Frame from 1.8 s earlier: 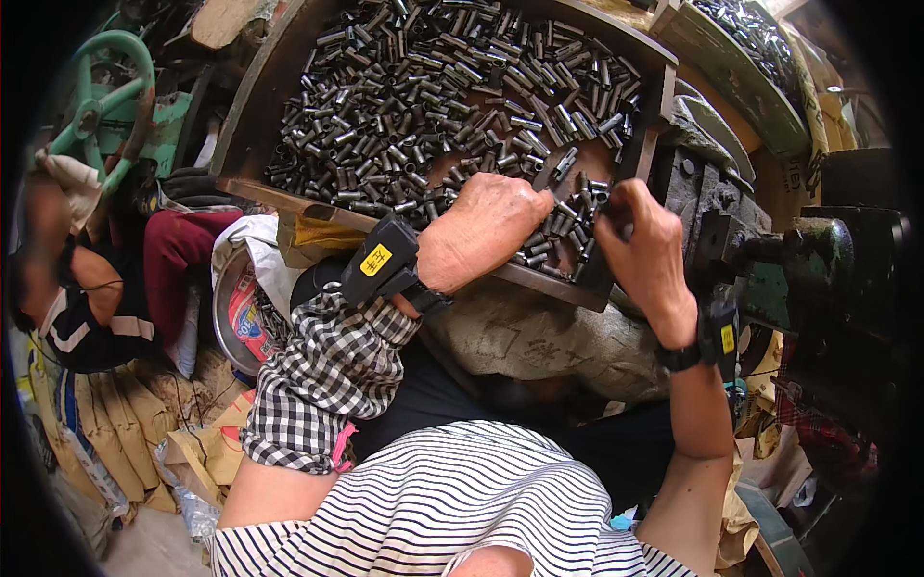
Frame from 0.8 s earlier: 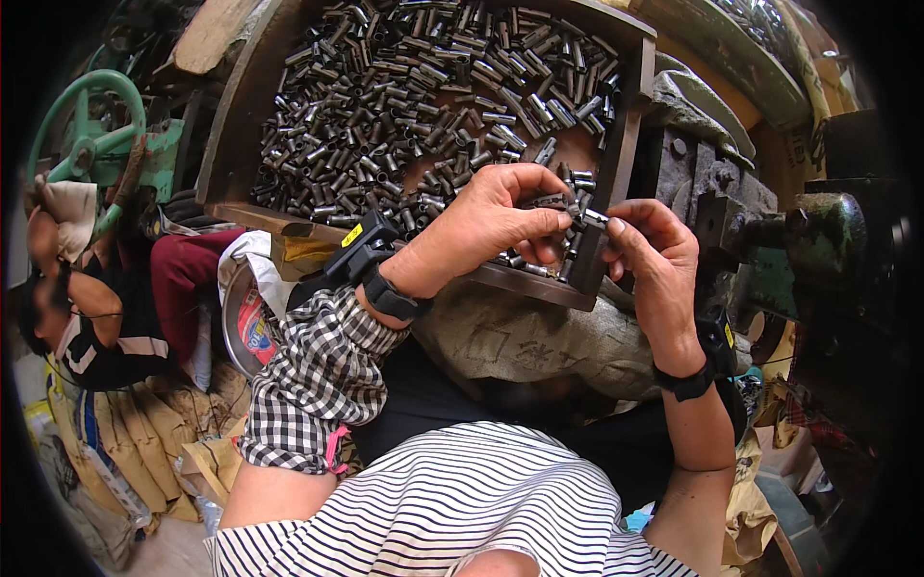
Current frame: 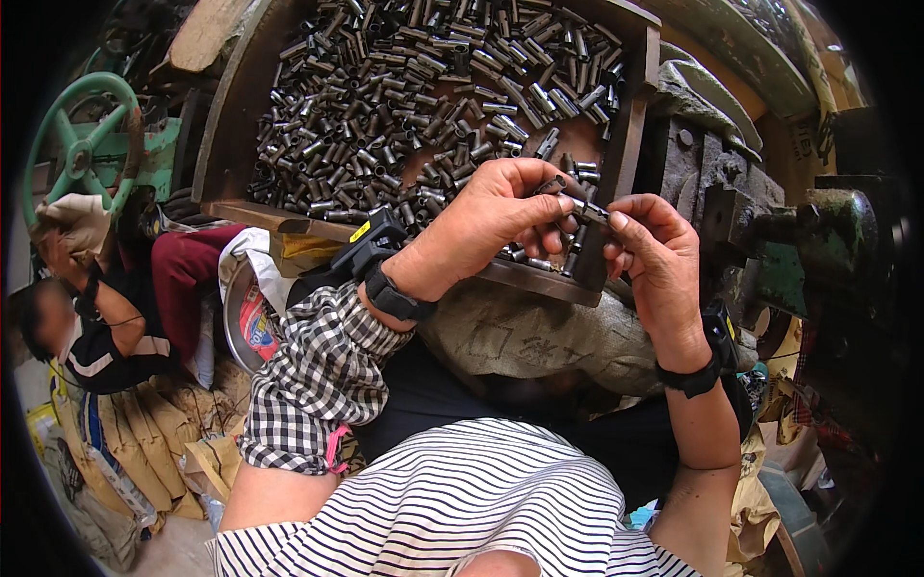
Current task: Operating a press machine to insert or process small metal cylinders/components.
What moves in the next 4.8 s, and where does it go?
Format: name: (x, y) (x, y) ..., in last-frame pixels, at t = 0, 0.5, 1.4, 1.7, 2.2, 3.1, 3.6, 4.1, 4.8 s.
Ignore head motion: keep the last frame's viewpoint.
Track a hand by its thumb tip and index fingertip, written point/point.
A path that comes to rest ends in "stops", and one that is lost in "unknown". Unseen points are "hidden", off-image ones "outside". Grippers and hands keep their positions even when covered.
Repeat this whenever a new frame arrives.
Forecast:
bunch of small metal tubes: (547, 188) (549, 187) (530, 166) (512, 166) (525, 171) (550, 180) (555, 180) (559, 185) (499, 142)
small steel cylinder: (595, 213) (593, 213) (606, 110) hidden hidden hidden hidden hidden hidden
small steel cylinder: hidden hidden hidden hidden hidden (605, 206) (606, 210) (599, 218) (544, 153)
left hand: (571, 204)/(577, 197) (573, 200)/(579, 196) (534, 181)/(550, 165) (529, 184)/(539, 168) (534, 189)/(536, 184) (576, 202)/(585, 189) (577, 191)/(583, 195) (588, 202)/(594, 205) (519, 144)/(525, 138)
right hand: (621, 215)/(615, 211) (621, 215)/(616, 210) (610, 129)/(614, 111) (605, 108)/(604, 100) (611, 224)/(618, 189) (632, 202)/(628, 203) (635, 204)/(628, 205) (626, 213)/(627, 217) (736, 348)/(746, 314)

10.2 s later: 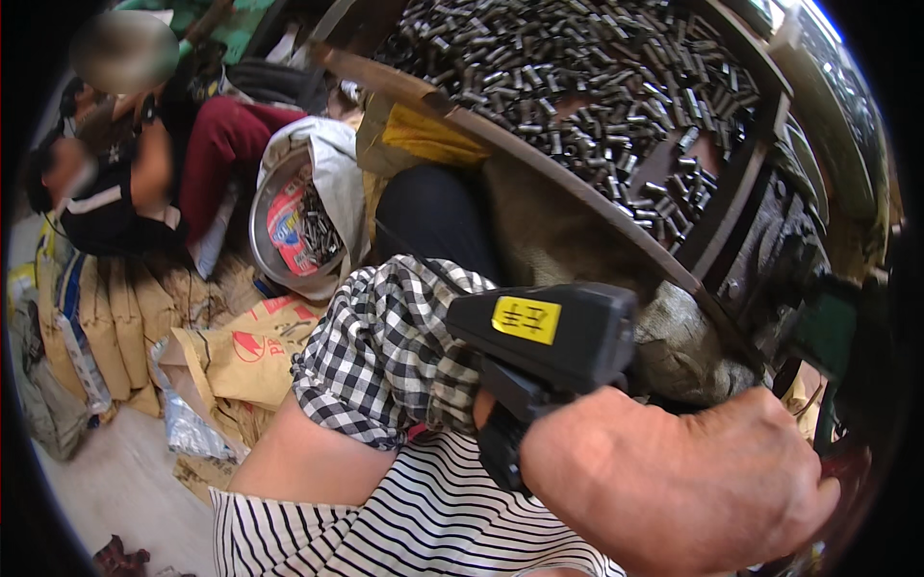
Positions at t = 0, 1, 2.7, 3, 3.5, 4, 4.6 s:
small steel cylinder: hidden hidden (684, 203) (699, 213) (703, 201) (702, 200) (698, 208)
left hand: (753, 559)/(773, 523) (684, 181)/(694, 154) (666, 171)/(675, 172) (666, 166)/(672, 170) (679, 179)/(689, 182) (691, 176)/(692, 180) (697, 212)/(700, 200)

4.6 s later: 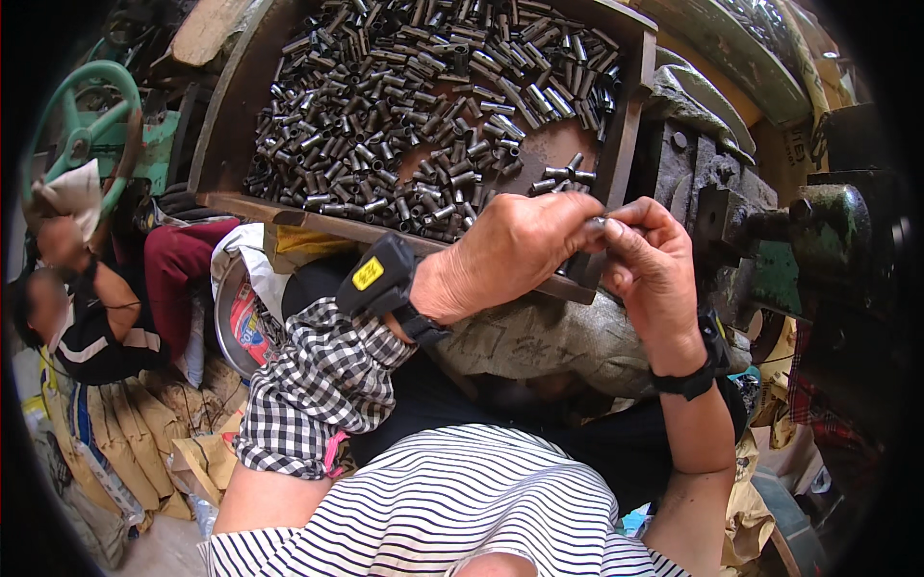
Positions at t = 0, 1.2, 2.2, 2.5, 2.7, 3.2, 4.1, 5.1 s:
bunch of small metal tubes: hidden hidden (557, 184) (543, 174) (534, 168) (513, 155) hidden (560, 192)
left hand: (594, 228)/(595, 213) (522, 222)/(518, 213) (568, 195)/(577, 196) (575, 242)/(590, 217) (564, 243)/(591, 212) (528, 165)/(532, 150) (543, 211)/(529, 196) (583, 220)/(588, 210)
right hand: (619, 222)/(620, 221) (566, 246)/(570, 239) (604, 222)/(596, 218) (607, 224)/(613, 219) (598, 226)/(604, 213) (561, 108)/(562, 105) (602, 232)/(607, 204) (628, 216)/(625, 210)

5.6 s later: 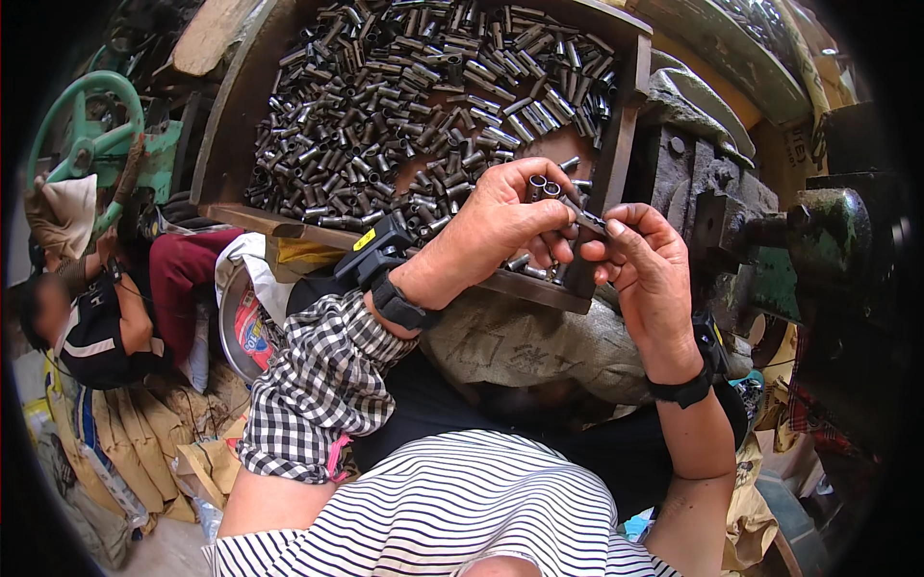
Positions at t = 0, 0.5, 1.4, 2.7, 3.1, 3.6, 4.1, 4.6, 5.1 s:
bunch of small metal tubes: (544, 189) (545, 190) (567, 231) (327, 182) (628, 194) (656, 171) (680, 193) (660, 188) (681, 197)
small steel cylinder: (592, 224) (596, 219) (593, 230) (382, 163) (665, 220) (685, 194) (698, 216) hidden hidden
left hand: (567, 210)/(573, 198) (573, 209)/(577, 196) (588, 243)/(589, 227) (346, 174)/(352, 155) (649, 212)/(648, 204) (678, 188)/(672, 191) (699, 216)/(697, 211) (679, 215)/(673, 198) (695, 219)/(697, 207)
right hand: (621, 222)/(613, 216) (628, 220)/(621, 214) (625, 224)/(620, 216) (844, 491)/(856, 470) (843, 440)/(861, 423) unknown

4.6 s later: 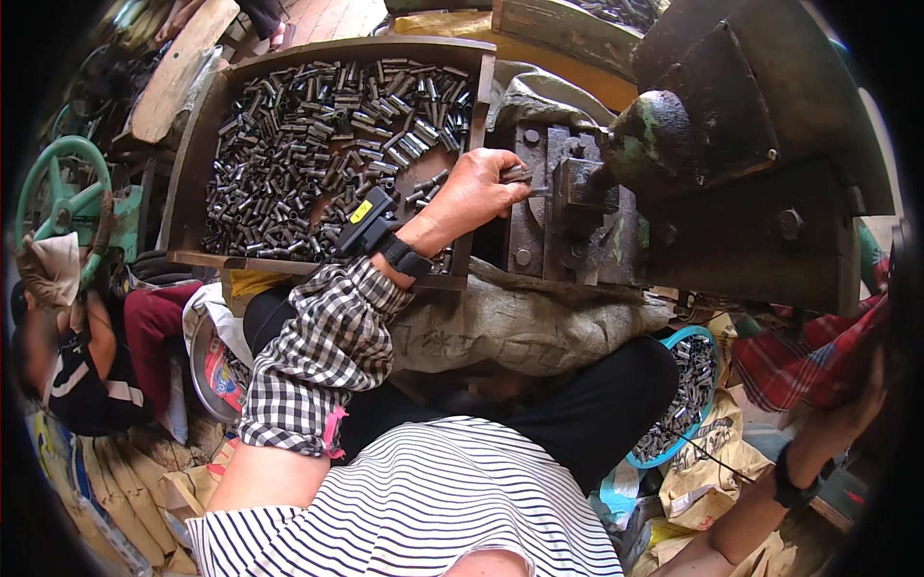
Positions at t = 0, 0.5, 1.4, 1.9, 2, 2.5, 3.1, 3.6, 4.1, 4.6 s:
green press handwheel wrapped with red plaid cloth: (869, 263) (869, 250) (867, 248) (866, 248) (865, 248) (844, 279) (771, 328) stops
left hand: (536, 192)/(531, 180) (547, 189)/(552, 180) (540, 186)/(547, 177) (545, 185)/(549, 178) (546, 186)/(549, 180) (530, 184)/(526, 178) (378, 219)/(379, 204) (411, 234)/(410, 220) (409, 240)/(406, 232) (405, 209)/(416, 207)

